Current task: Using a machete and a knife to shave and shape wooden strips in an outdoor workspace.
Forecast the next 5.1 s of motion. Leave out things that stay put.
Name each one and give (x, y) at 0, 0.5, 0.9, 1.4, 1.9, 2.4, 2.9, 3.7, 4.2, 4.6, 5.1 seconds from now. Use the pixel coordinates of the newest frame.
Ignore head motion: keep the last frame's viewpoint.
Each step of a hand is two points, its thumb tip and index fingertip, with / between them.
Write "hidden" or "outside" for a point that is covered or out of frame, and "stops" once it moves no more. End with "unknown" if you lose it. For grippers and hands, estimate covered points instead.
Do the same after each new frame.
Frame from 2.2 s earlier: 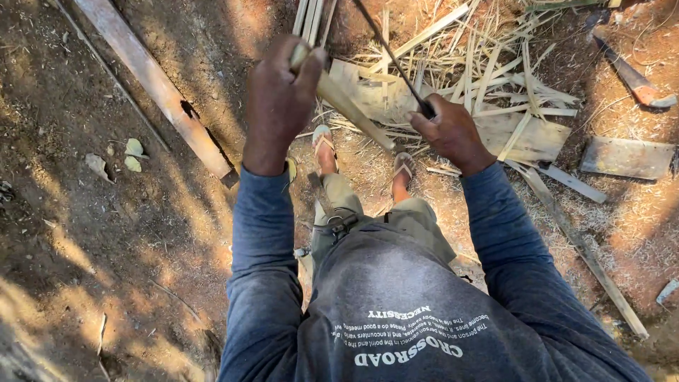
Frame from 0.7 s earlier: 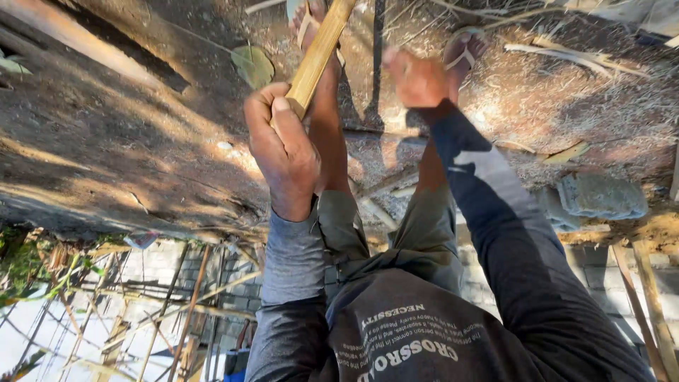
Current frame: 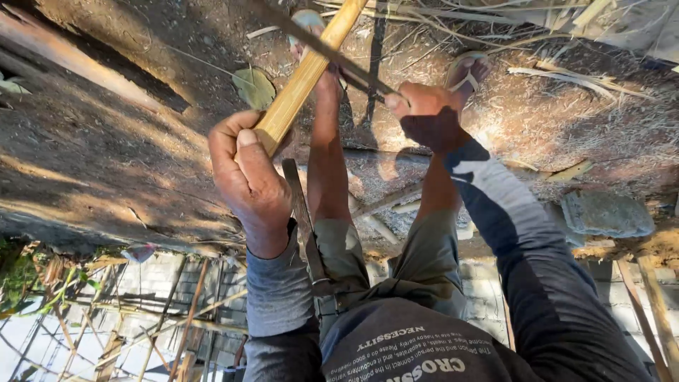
long dark machete: (334, 57) (390, 23) (387, 72) (371, 137) (382, 202) (239, 249) (557, 306) hidden hidden outside outside
bamboo strip with green back: (311, 69) (308, 80) (203, 326) outside outside outside outside outside outside outside outside
left hand: (241, 130)/(252, 112) (232, 149)/(261, 135) outside unknown
right hand: (393, 87)/(406, 93) (412, 55)/(420, 67) (431, 139)/(431, 172) (448, 231)/(444, 225) (447, 291)/(451, 267) (421, 305)/(435, 283) (511, 337)/(489, 319) outside outside outside outside

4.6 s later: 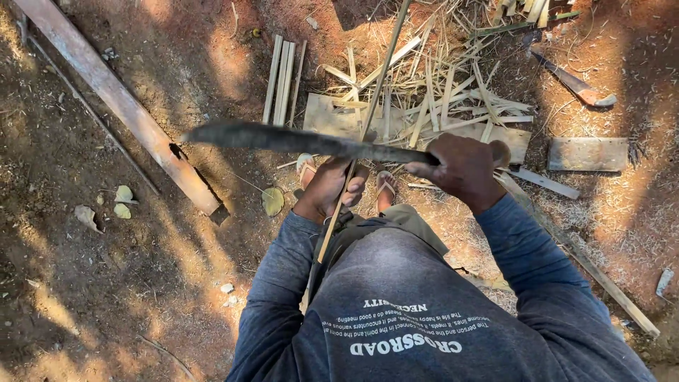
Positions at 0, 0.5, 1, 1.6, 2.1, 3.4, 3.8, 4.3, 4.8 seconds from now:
long dark machete: (339, 147) (373, 84) (486, 49) (497, 52) (538, 42) (384, 127) (542, 33) (345, 146) (447, 46)
bamboo strip with green back: (364, 127) (375, 140) (270, 97) (387, 107) (425, 73) (415, 80) (408, 103) (372, 105) (381, 123)
left hand: (350, 145)/(375, 137) (353, 165)/(376, 161) (285, 113)/(303, 97) (394, 129)/(399, 112) (368, 156)/(359, 158) (373, 169)/(365, 161) (353, 193)/(357, 176) (353, 150)/(364, 160) (353, 166)/(367, 154)
right hand: (406, 173)/(433, 163) (447, 123)/(473, 123) (473, 92)/(464, 112) (472, 75)/(467, 70) (541, 43)/(514, 50) (437, 165)/(461, 156) (542, 78)/(534, 100) (418, 177)/(438, 167) (476, 98)/(489, 117)

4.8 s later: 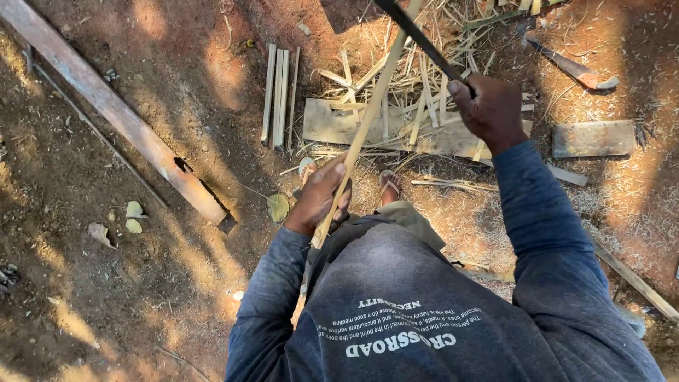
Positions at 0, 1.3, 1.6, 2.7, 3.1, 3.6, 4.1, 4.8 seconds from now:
long dark machete: (422, 42) (336, 74) (468, 19) (481, 57) (496, 53) (371, 86) (464, 35) (364, 69)
bamboo strip with green back: (366, 122) (355, 116) (363, 131) (410, 120) (377, 89) (383, 102) (384, 121) (364, 104)
left hand: (342, 166)/(356, 153) (338, 170)/(345, 145) (329, 206)/(335, 178) (335, 171)/(336, 151) (341, 174)/(336, 183) (345, 184)/(342, 191) (334, 200)/(336, 209) (323, 189)/(314, 181)
right hand: (455, 89)/(471, 107) (413, 125)/(426, 134) (464, 61)/(490, 79) (466, 80)/(452, 89) (475, 83)/(468, 93) (423, 133)/(450, 128) (478, 62)/(495, 83) (426, 107)/(449, 115)

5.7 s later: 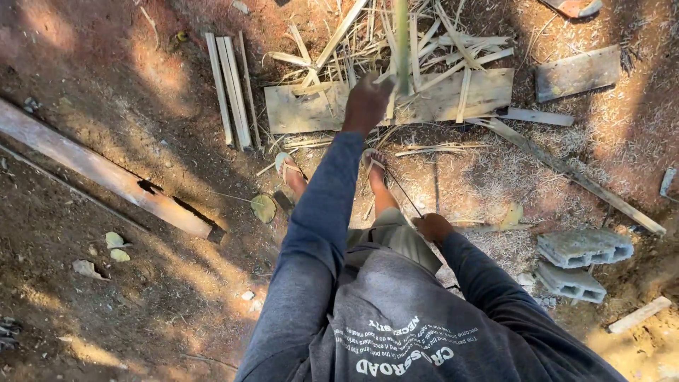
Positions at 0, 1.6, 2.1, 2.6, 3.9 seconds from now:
long dark machete: (401, 189) (348, 184) (347, 178) (347, 167) (322, 104)
left hand: (393, 78)/(377, 75) (290, 117)/(287, 117) unknown
right hand: (412, 221)/(425, 232) (361, 202)/(365, 209) (359, 199)/(361, 203) (361, 192)/(361, 197) (343, 142)/(345, 136)

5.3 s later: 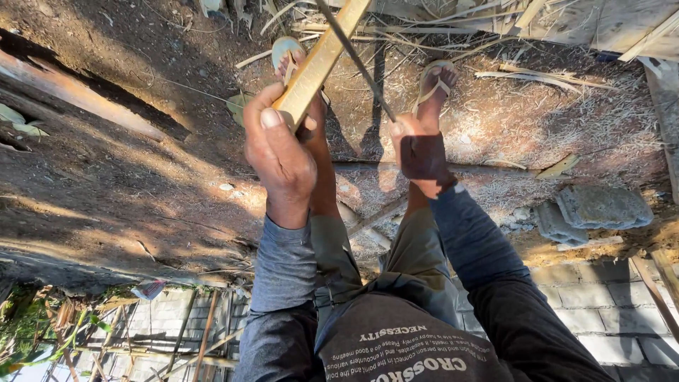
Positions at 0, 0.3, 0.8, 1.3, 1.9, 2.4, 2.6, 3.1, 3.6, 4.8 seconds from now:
long dark machete: (359, 64) (378, 57) (381, 40) (313, 59) (237, 63) (380, 30) (383, 28) (380, 52) (362, 38) (592, 209)
wide yellowish bamboo strip: (321, 60) (327, 63) (339, 62) (302, 53) (285, 56) (288, 56) (286, 60) (319, 91) (333, 98) outside
left hand: (268, 112)/(281, 88) (293, 117)/(294, 84) (295, 120)/(303, 86) (219, 102)/(249, 72) (242, 88)/(243, 58) (220, 108)/(250, 65) (215, 123)/(244, 85) (255, 155)/(261, 119) (318, 155)/(327, 146) outside
right hand: (398, 122)/(396, 116) (398, 90)/(396, 97) (395, 73)/(396, 83) (367, 107)/(378, 114) (384, 75)/(391, 91) (389, 66)/(397, 77) (393, 68)/(399, 80) (406, 65)/(408, 65) (405, 86)/(421, 101) (598, 283)/(611, 272)

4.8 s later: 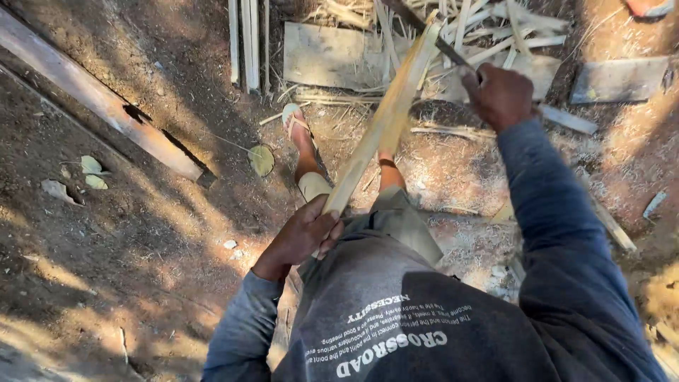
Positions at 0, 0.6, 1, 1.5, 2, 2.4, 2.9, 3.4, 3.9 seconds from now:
long dark machete: (435, 40) (375, 60) outside (412, 58) (556, 18) outside (594, 11) (554, 17) (570, 45)
wide yellowish bamboo strip: (380, 125) (393, 122) (409, 109) (405, 99) (363, 76) (420, 102) (436, 103) (434, 120) (459, 99)
thin bamboo offcut: hidden hidden hidden hidden (499, 2) (344, 133) stops
left hand: (335, 218)/(341, 221) (334, 218)/(344, 215) (337, 201)/(341, 208) (342, 188)/(346, 195) (317, 178)/(323, 183) (323, 189)/(330, 193) (456, 86)/(455, 39) (443, 87)/(431, 78) (328, 122)/(333, 121)
right hand: (459, 83)/(475, 95) (447, 114)/(472, 111) (516, 85)/(535, 98) (490, 99)/(512, 105) (535, 80)/(519, 107) (550, 28)/(517, 17) (496, 57)/(504, 49) (472, 68)/(480, 82) outside

